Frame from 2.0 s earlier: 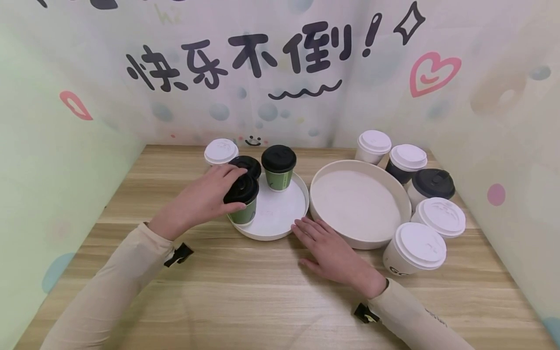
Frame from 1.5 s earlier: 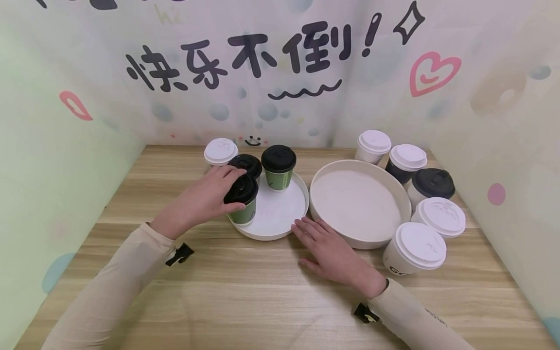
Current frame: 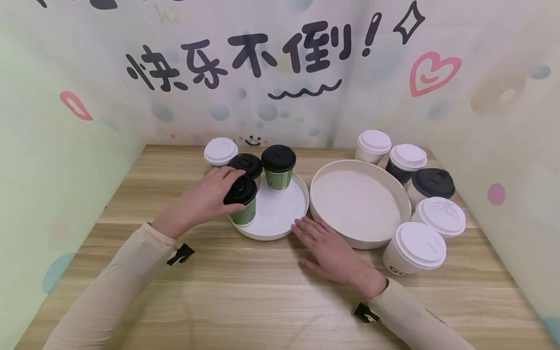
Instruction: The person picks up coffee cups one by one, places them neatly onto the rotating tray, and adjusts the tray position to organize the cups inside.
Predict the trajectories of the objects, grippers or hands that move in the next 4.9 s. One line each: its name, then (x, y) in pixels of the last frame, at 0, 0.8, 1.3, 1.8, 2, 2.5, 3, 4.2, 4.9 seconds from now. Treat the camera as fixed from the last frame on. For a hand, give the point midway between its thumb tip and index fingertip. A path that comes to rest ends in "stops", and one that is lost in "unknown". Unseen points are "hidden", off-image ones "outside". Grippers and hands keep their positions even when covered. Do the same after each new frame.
green paper cup with black lid: (242, 200) (242, 200) (242, 200) (237, 199) (236, 197) (234, 190) (235, 184) stops
brown paper cup with black lid: (249, 168) (249, 168) (249, 168) (249, 168) (249, 169) (255, 169) (261, 168) stops
green paper cup with black lid: (278, 167) (278, 167) (278, 167) (278, 167) (281, 168) (287, 172) (291, 176) stops

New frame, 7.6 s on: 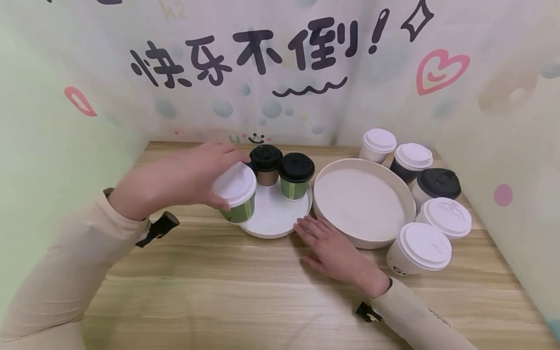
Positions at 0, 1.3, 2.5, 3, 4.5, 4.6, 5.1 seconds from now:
green paper cup with white lid: (235, 193) (266, 207) stops
left hand: (239, 185) (270, 203) (272, 205) (272, 205) (300, 269) (303, 269) (314, 261)

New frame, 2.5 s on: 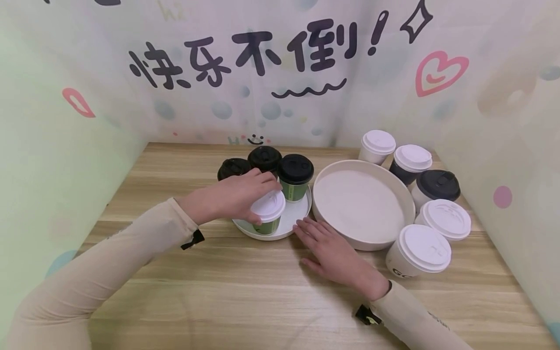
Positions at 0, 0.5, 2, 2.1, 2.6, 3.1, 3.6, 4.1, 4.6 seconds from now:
left hand: (271, 206) (271, 207) (299, 271) (302, 271) (313, 263) (319, 253) (329, 246) stops

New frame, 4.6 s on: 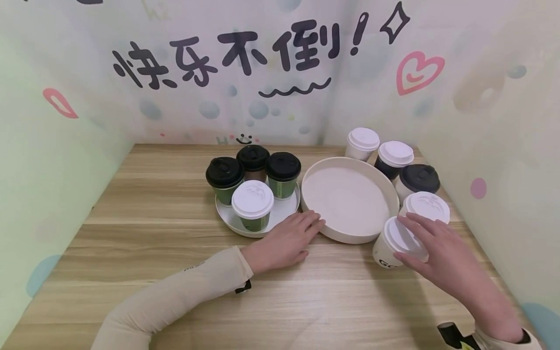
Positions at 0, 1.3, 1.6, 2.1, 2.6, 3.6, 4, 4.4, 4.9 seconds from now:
white lettered cup with white lid: (401, 243) (402, 235) (404, 232) (407, 222) (397, 209) (369, 199) (359, 204) (356, 207) (356, 208)
right hand: (396, 237) (400, 231) (401, 227) (407, 217) (396, 200) (367, 192) (356, 196) (352, 199) (351, 202)

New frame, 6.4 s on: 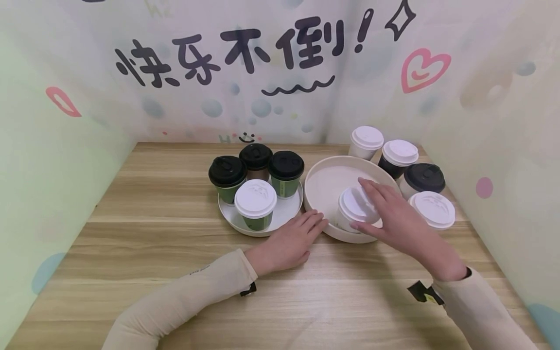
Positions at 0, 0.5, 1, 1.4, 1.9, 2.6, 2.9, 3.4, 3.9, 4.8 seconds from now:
white lettered cup with white lid: (359, 209) (359, 209) (359, 209) (357, 210) (347, 207) (337, 201) (331, 197) (326, 192) (323, 185) (323, 176)
left hand: (317, 235) (317, 235) (318, 236) (320, 241) (325, 250) (325, 249) (321, 242) (322, 243) (327, 246) (324, 240)
right hand: (356, 203) (383, 222) (379, 244) (377, 245) (366, 248) (356, 248) (369, 244) (369, 246) (358, 247) (369, 246)

